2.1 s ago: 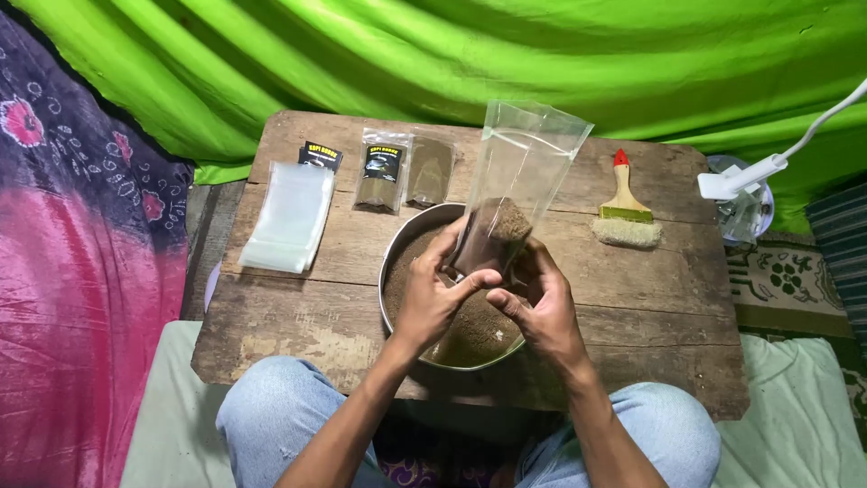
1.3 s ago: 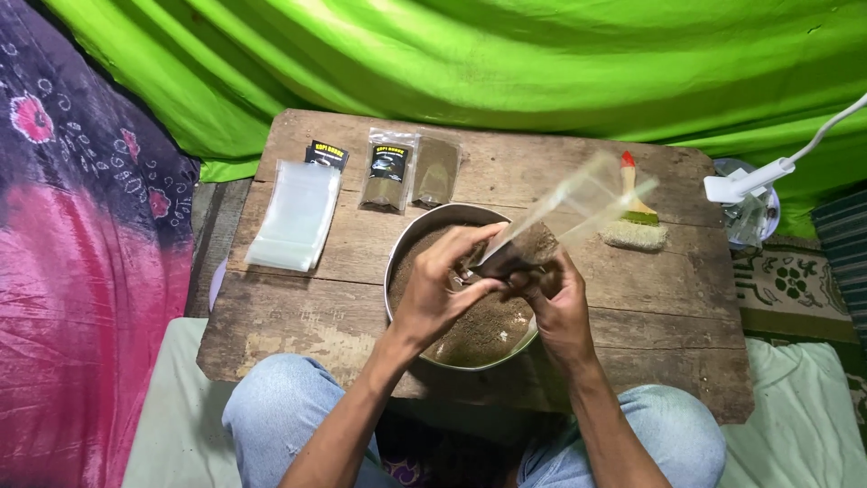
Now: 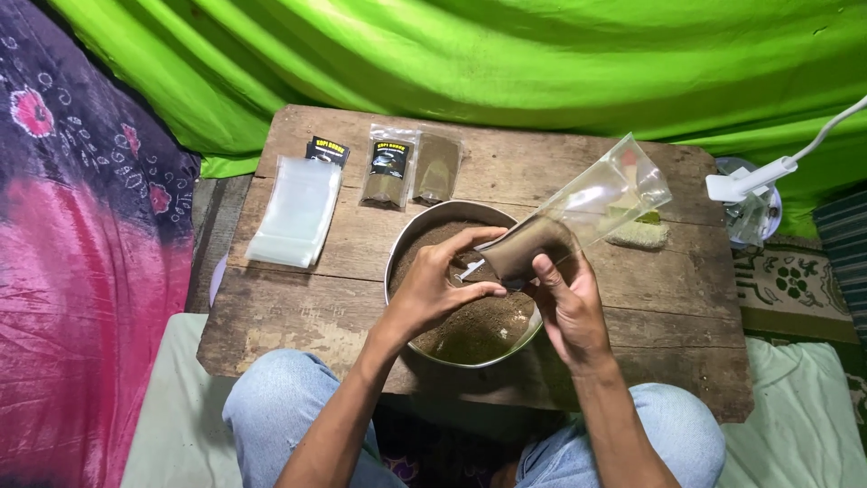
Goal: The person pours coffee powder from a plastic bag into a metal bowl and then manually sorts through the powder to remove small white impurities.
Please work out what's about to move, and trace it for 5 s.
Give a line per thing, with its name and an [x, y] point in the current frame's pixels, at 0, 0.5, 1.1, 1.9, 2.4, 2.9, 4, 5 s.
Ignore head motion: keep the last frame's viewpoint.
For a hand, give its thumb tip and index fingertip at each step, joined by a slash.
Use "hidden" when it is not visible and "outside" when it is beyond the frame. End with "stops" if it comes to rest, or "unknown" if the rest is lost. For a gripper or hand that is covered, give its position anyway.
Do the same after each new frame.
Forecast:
clear zip pouch of coffee powder: [564, 221] [562, 218] [551, 209] [506, 190] [511, 189] [506, 185] [446, 204] [459, 205]
left hand: [501, 293]/[502, 232] [493, 281]/[501, 226] [486, 291]/[521, 229] [488, 277]/[514, 233] [502, 277]/[526, 248] [496, 274]/[522, 243] [477, 234]/[463, 193] [529, 267]/[509, 221]
right hand: [539, 258]/[543, 227] [523, 265]/[533, 236] [519, 272]/[525, 252] [530, 287]/[557, 231] [535, 273]/[555, 259] [523, 275]/[532, 233] [486, 294]/[502, 243] [470, 311]/[512, 228]

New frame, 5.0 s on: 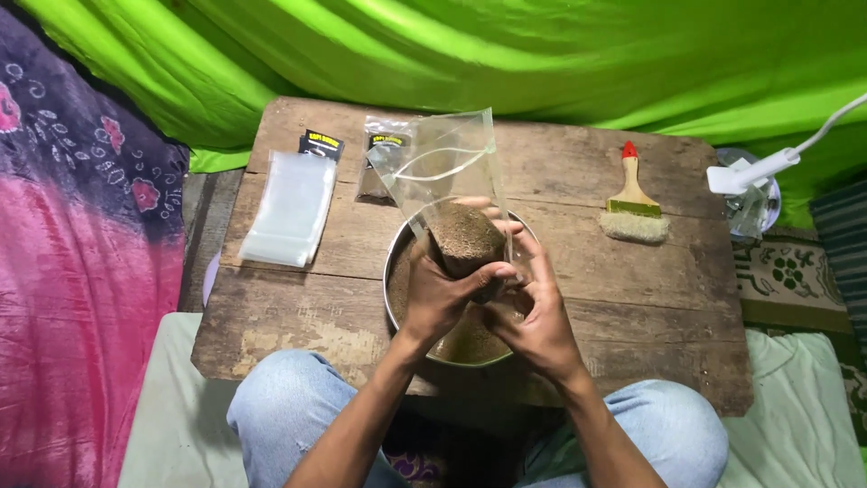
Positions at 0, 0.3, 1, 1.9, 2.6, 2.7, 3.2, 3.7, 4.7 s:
clear zip pouch of coffee powder: [455, 203] [489, 204] [500, 231] [479, 223] [479, 252] [480, 261] [490, 277] [492, 281] [493, 287]
left hand: [528, 268]/[507, 221] [513, 268]/[497, 236] [496, 268]/[488, 215] [485, 249]/[477, 216] [468, 238]/[477, 233] [476, 249]/[483, 243] [491, 262]/[491, 255] [484, 259]/[484, 253] [485, 269]/[489, 232]
right hand: [467, 312]/[510, 226] [494, 281]/[499, 254] [466, 275]/[469, 273] [465, 278]/[474, 268] [500, 254]/[512, 218] [507, 259]/[512, 241] [504, 263]/[506, 260] [492, 267]/[495, 258] [490, 270]/[495, 262]

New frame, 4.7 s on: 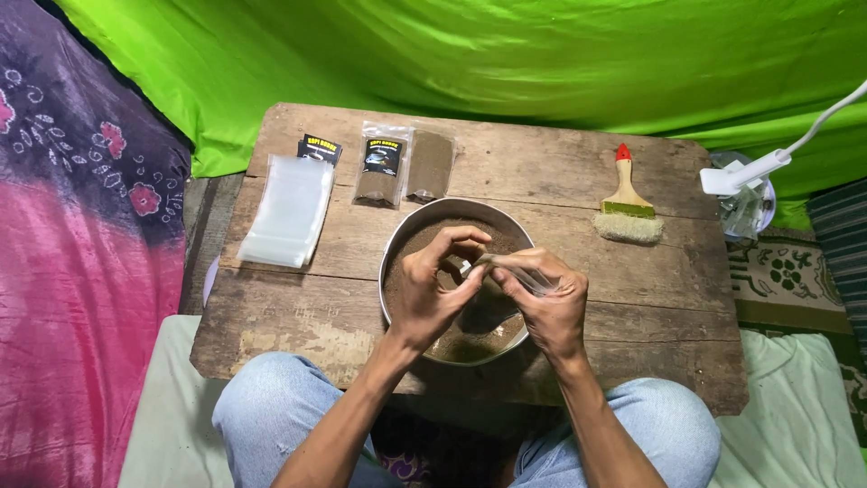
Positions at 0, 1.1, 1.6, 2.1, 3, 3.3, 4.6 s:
clear zip pouch of coffee powder: [492, 287] [477, 277] [479, 280] [480, 279] [511, 226] [520, 262] [530, 245]
left hand: [484, 269]/[487, 233] [479, 253]/[468, 224] [482, 258]/[468, 225] [473, 248]/[457, 224] [450, 240]/[440, 204] [462, 235]/[464, 216] [498, 281]/[499, 233]
right hand: [489, 271]/[494, 263] [499, 261]/[502, 255] [502, 261]/[504, 262] [505, 257]/[507, 260] [565, 228]/[560, 215] [566, 248]/[575, 223] [529, 256]/[537, 239]

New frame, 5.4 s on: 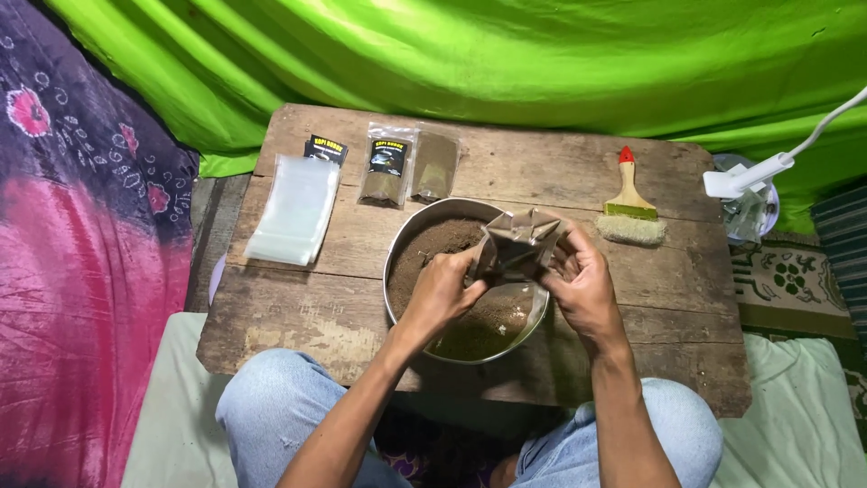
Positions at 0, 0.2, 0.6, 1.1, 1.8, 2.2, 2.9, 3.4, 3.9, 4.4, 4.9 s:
clear zip pouch of coffee powder: [518, 248] [514, 249] [514, 253] [474, 224] [448, 205] [486, 231] [509, 240] [504, 217] [501, 216] [481, 162] [477, 152]
left hand: [483, 286]/[483, 281] [480, 286]/[488, 261] [480, 284]/[487, 258] [455, 228]/[435, 193] [464, 230]/[439, 202] [457, 230]/[433, 183] [528, 287]/[502, 246] [496, 277]/[477, 240] [457, 268]/[448, 241] [442, 255]/[429, 226] [436, 241]/[441, 225]
right hand: [517, 268]/[536, 212] [531, 252]/[540, 218] [536, 249]/[550, 217] [523, 244]/[540, 226] [477, 270]/[473, 247] [486, 251]/[482, 231] [519, 235]/[520, 225] [514, 237]/[517, 224] [518, 215]/[517, 216] [501, 164]/[516, 171] [520, 171]/[510, 175]

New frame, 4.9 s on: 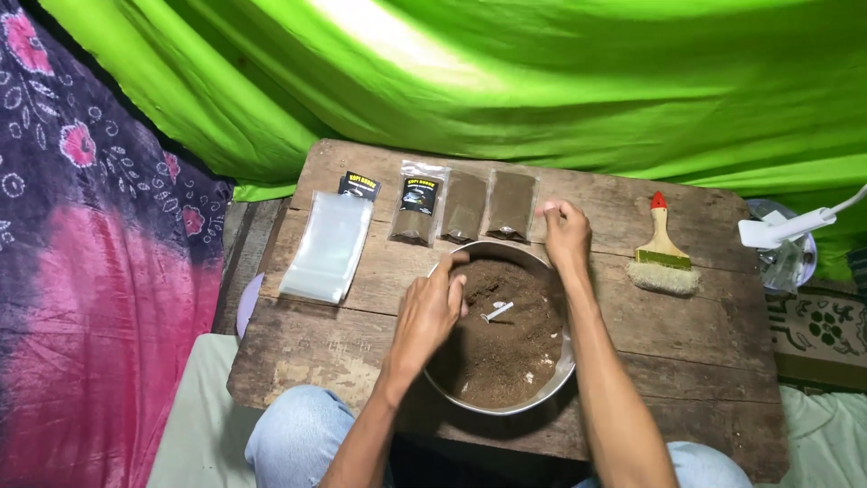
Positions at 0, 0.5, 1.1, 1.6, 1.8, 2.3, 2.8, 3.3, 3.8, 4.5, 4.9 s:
small spoon with shiny handle: [497, 312] [497, 312] [487, 301] [519, 345] [504, 363] [483, 372] [511, 364] [509, 363] [536, 356] [525, 319] [537, 302]
small powder-coated metal spoon: [481, 293] [467, 290] [457, 288] [436, 338] [450, 350] [460, 366] [442, 352] [466, 366] [437, 350] hidden hidden
left hand: [463, 283]/[468, 265] [468, 316]/[489, 228] [453, 284]/[439, 284] [441, 320]/[436, 327] [444, 331]/[439, 339] [449, 360]/[444, 361] [434, 340]/[436, 351] [457, 354]/[456, 356] [439, 331]/[436, 337] [439, 308]/[442, 307] [421, 296]/[426, 291]
right hand: [550, 210]/[539, 214] [535, 321]/[519, 290] [498, 293]/[499, 274] [524, 326]/[516, 326] [501, 346]/[498, 353] [495, 351]/[490, 354] [518, 342]/[515, 341] [522, 348]/[520, 344] [535, 339]/[537, 335] [521, 317]/[518, 317] [534, 299]/[532, 300]

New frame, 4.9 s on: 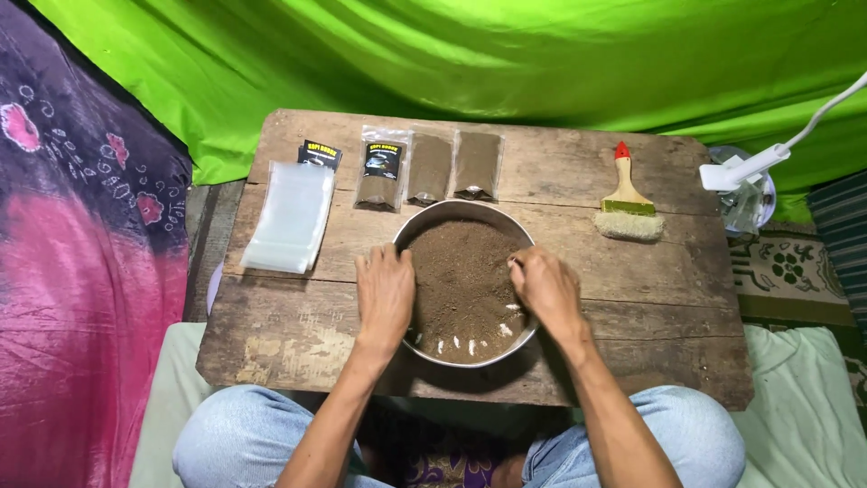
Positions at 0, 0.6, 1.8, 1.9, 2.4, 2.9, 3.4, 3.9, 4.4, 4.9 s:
small spoon with shiny handle: [515, 267] [501, 260] [457, 218] [452, 220] [508, 254] [487, 253] [509, 252] [479, 265] [485, 260] [503, 249]
left hand: [399, 269]/[405, 264] [406, 262]/[413, 257] [435, 249]/[439, 253] [437, 255]/[440, 256] [408, 235]/[410, 237] [433, 247]/[431, 256] [421, 242]/[421, 246] [446, 266]/[440, 279] [440, 260]/[434, 265] [418, 240]/[420, 241]
right hand: [512, 266]/[511, 267] [504, 259]/[498, 256] [465, 221]/[455, 219] [458, 223]/[448, 222] [507, 247]/[500, 240] [495, 252]/[489, 247] [521, 246]/[511, 245] [494, 262]/[484, 260] [489, 261]/[480, 261] [508, 243]/[501, 241]

